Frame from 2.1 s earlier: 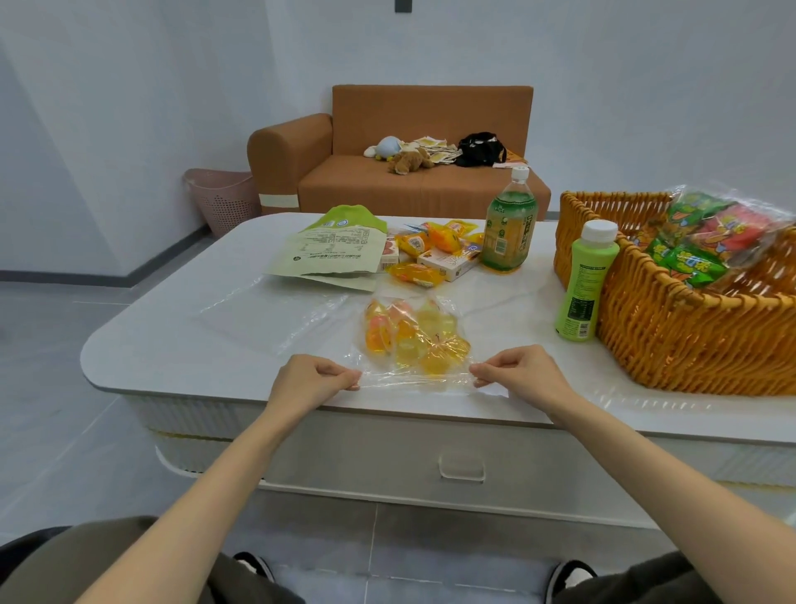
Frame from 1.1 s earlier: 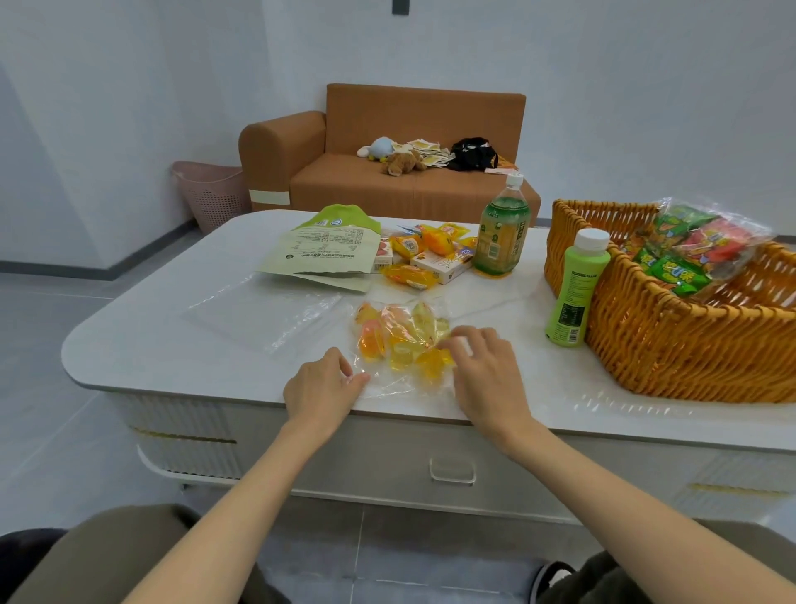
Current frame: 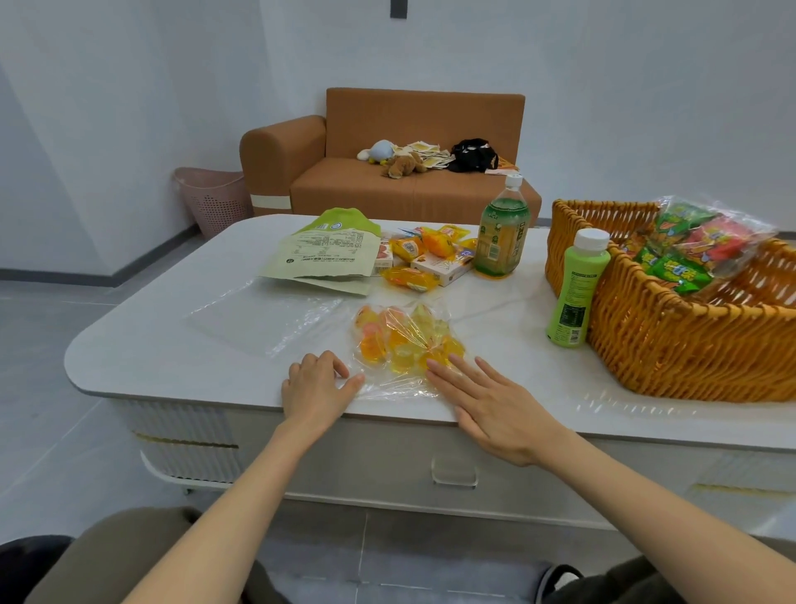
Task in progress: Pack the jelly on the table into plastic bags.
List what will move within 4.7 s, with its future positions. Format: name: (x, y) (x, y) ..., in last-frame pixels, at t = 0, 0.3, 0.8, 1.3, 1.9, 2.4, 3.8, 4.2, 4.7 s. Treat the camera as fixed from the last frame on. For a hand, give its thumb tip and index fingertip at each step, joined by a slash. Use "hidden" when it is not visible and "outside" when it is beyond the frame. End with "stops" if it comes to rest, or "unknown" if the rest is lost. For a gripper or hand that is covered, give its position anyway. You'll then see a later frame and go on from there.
clear bag of jelly cups: (407, 342) (408, 344) (415, 343) (406, 345) (405, 339) (409, 339) (461, 343) (602, 218) (783, 164)
left hand: (360, 371)/(342, 371) (361, 371)/(342, 372) (387, 313)/(394, 289) (395, 316)/(386, 308) (401, 318)/(392, 306) (394, 360)/(393, 342) (401, 235)/(413, 247) (552, 63)/(556, 87) (632, 120)/(622, 109)
right hand: (455, 404)/(431, 370) (483, 399)/(457, 371) (430, 308)/(422, 282) (411, 310)/(405, 301) (401, 327)/(404, 303) (435, 351)/(432, 342) (465, 256)/(468, 258) (637, 114)/(621, 131) outside

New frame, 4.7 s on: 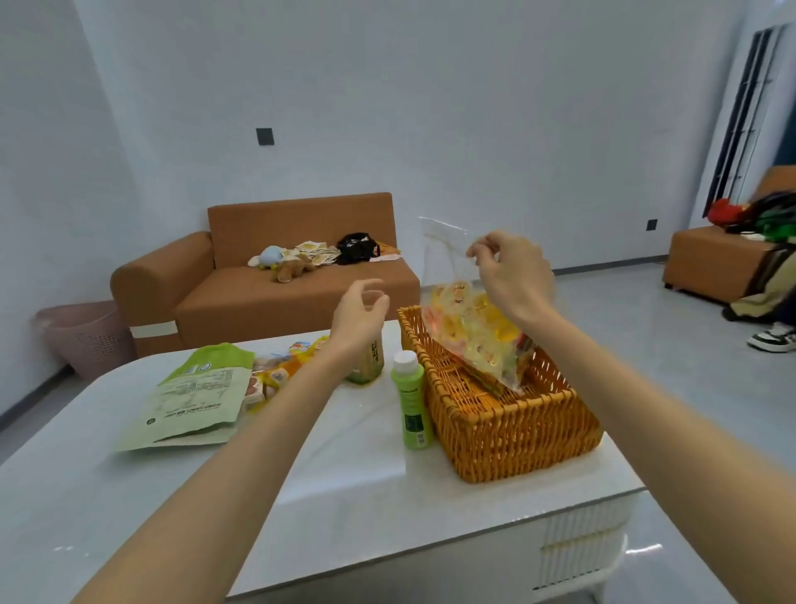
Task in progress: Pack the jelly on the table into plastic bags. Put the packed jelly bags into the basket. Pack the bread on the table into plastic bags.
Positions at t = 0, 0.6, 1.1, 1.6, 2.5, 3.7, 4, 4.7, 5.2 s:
clear bag of jelly cups: (473, 321) (465, 346) (457, 346) (458, 350) (471, 335) stops
yellow wrapped bread: (306, 362) (306, 362) (306, 362) (306, 362) (306, 362) (306, 362) (296, 373) (327, 445) (327, 445)
yellow wrapped bread: (324, 345) (324, 345) (324, 345) (324, 345) (324, 345) (324, 345) (324, 345) (319, 340) (305, 352)
green snack pouches: (197, 399) (197, 399) (197, 399) (197, 399) (197, 399) (194, 393) (188, 391) (165, 392) (172, 397)
left hand: (384, 292)/(382, 279) (439, 347)/(428, 331) (436, 346)/(424, 345) (435, 347)/(423, 346) (267, 408)/(267, 386) (239, 428)/(236, 395) (178, 434)/(209, 388) (257, 355)/(249, 349) (267, 369)/(257, 360)
right hand: (484, 239)/(467, 250) (472, 300)/(468, 309) (475, 317)/(463, 293) (453, 339)/(456, 320) (350, 386)/(342, 362) (270, 386)/(279, 363) (274, 367)/(286, 354) (295, 344)/(315, 334) (281, 357)/(294, 351)

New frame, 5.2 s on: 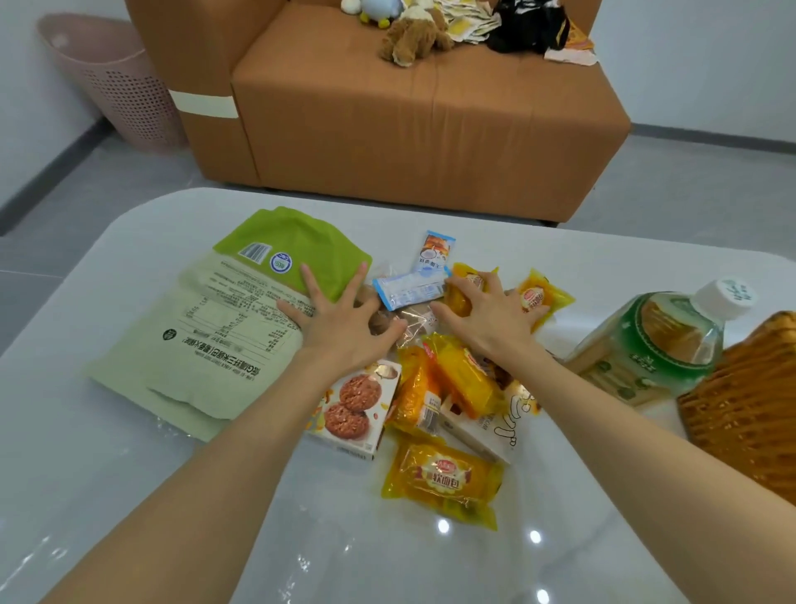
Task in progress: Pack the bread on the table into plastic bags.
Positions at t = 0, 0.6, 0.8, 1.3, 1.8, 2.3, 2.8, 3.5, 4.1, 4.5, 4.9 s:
clear plastic zip bag: (137, 523) (137, 523) (137, 523) (137, 523) (137, 523) (137, 523) outside outside outside outside outside
yellow wrapped bread: (443, 479) (443, 479) (443, 479) (443, 479) (443, 479) outside outside outside outside stops
yellow wrapped bread: (464, 376) (464, 376) (464, 376) (464, 376) (464, 376) (464, 376) outside outside stops
yellow wrapped bread: (470, 286) (450, 358) (445, 368) (466, 450) (505, 603) outside stops
yellow wrapped bread: (540, 299) (523, 339) stops
green snack pouches: (236, 324) (189, 393) (190, 392) (178, 436) (177, 512) outside stops
white cookie box: (356, 406) (356, 406) (356, 406) (356, 406) (356, 406) outside outside stops
white and brown snack box: (500, 417) (500, 417) (500, 417) (500, 417) (500, 417) (500, 417) outside hidden hidden hidden hidden
small blue sachet: (434, 252) (431, 259) (432, 270) (435, 335) (481, 461) (488, 519) stops
small blue sachet: (410, 289) (384, 335) (381, 337) (377, 390) (407, 472) (410, 590) stops
clear-wrapped brown pastry: (400, 320) (379, 372) (383, 372) (370, 388) (368, 512) (363, 530) stops
left hand: (408, 322)/(383, 280) (384, 374)/(360, 335) (382, 374)/(357, 334) (367, 429)/(378, 374) (327, 555)/(335, 487) outside outside outside outside outside outside
right hand: (434, 298)/(450, 277) (394, 290)/(404, 265) (396, 302)/(403, 284) (399, 382)/(408, 353) (495, 499)/(481, 457) outside outside outside outside outside outside

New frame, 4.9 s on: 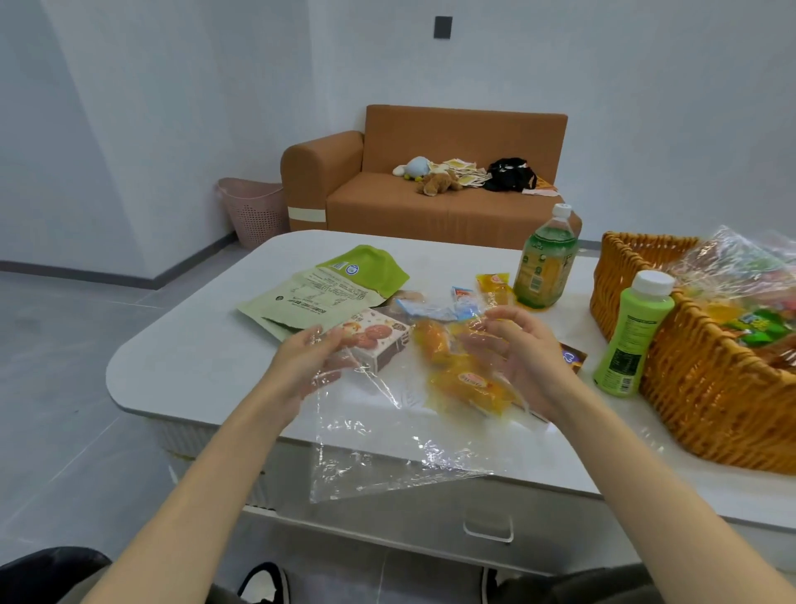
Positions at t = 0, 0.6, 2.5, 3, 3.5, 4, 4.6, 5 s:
clear plastic zip bag: (398, 411) (376, 384) (426, 371) (423, 367) (371, 369) (355, 381) (351, 380) (385, 397)
yellow wrapped bread: (473, 386) (473, 386) (473, 386) (473, 386) (473, 386) (464, 364) (448, 368) (371, 411)
left hand: (343, 326)/(333, 330) (315, 296)/(334, 295) (356, 301)/(380, 289) (357, 305)/(378, 296) (271, 309)/(281, 296) (256, 322)/(258, 321) (270, 332)/(282, 352) (323, 343)/(343, 360)
right hand: (481, 323)/(482, 314) (476, 312)/(439, 336) (374, 439)/(393, 388) (359, 407)/(401, 306) (496, 333)/(496, 328) (461, 371)/(486, 358) (462, 388)/(449, 345) (395, 408)/(391, 382)

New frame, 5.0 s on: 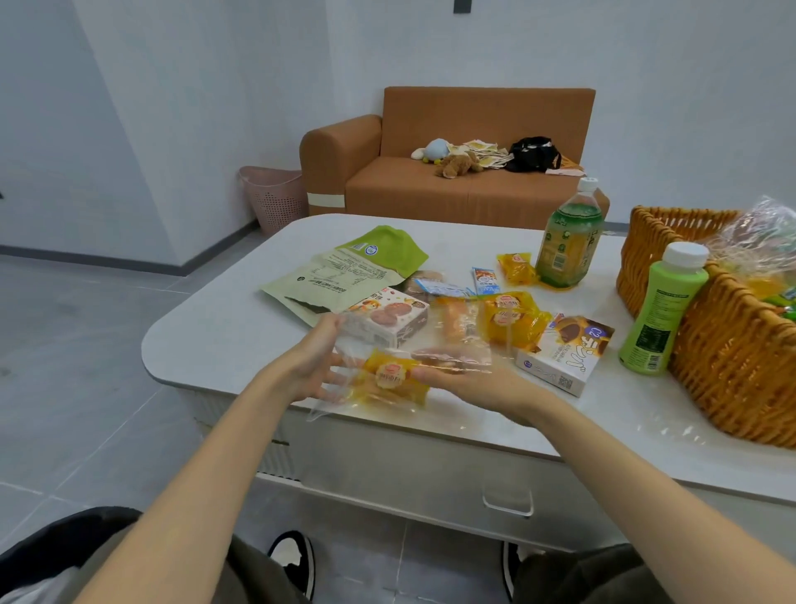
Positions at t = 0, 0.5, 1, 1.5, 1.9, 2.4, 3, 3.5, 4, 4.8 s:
clear plastic zip bag: (404, 374) (407, 374) (412, 369) (415, 350) (387, 375) (376, 394) (365, 344) (430, 355) (418, 360) (416, 364)
yellow wrapped bread: (391, 379) (370, 381) (353, 387) (354, 381) (333, 377) (311, 386) (313, 365) (381, 391) (386, 388) (377, 391)
yellow wrapped bread: (459, 320) (459, 320) (459, 320) (459, 320) (459, 320) (449, 307) (454, 334) (390, 330) (389, 337) (384, 344)
left hand: (343, 318)/(363, 335) (348, 310)/(369, 303) (372, 311)/(373, 317) (365, 314)/(357, 323) (359, 301)/(333, 326) (337, 315)/(316, 328) (304, 287)/(318, 323) (352, 284)/(374, 316) (377, 293)/(377, 300) (366, 285)/(380, 309)
right hand: (414, 379)/(410, 355) (408, 384)/(401, 363) (386, 391)/(377, 377) (385, 381)/(381, 363) (501, 295)/(491, 285) (451, 312)/(456, 291) (474, 300)/(477, 321) (404, 338)/(402, 332) (408, 337)/(407, 324) (401, 352)/(398, 336)

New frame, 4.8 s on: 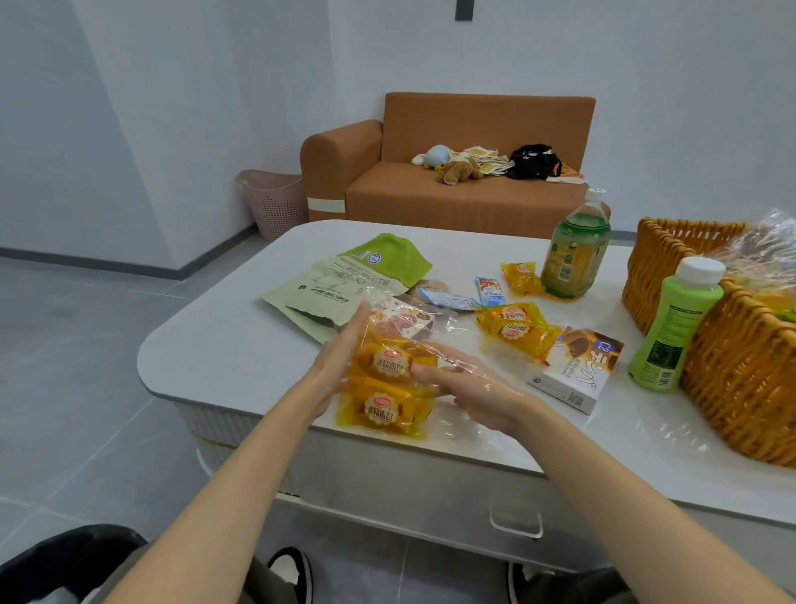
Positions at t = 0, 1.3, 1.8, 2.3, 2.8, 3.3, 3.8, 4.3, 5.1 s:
clear plastic zip bag: (423, 380) (401, 370) (384, 365) (414, 365) (418, 370) (427, 359) (433, 356) (432, 368) (422, 386)
yellow wrapped bread: (383, 408) (352, 398) (336, 392) (353, 400) (374, 411) (384, 408) (389, 404) (391, 412) (384, 422)
yellow wrapped bread: (392, 361) (368, 350) (342, 341) (366, 348) (381, 360) (387, 367) (390, 365) (389, 372) (387, 376)
yellow wrapped bread: (522, 335) (516, 334) (492, 354) (458, 337) (450, 325) (429, 316) (412, 310) (392, 321) (393, 334)
left hand: (372, 298)/(385, 321) (366, 303)/(364, 329) (336, 301)/(336, 325) (370, 303)/(362, 327) (395, 323)/(386, 342) (403, 335)/(399, 314) (415, 337)/(400, 314) (421, 344)/(408, 323) (416, 336)/(356, 318)
right hand: (409, 368)/(404, 350) (517, 336)/(535, 319) (489, 341)/(494, 330) (474, 336)/(464, 330) (446, 336)/(451, 316) (442, 325)/(436, 311) (436, 312)/(428, 304) (420, 327)/(410, 321) (436, 394)/(414, 385)

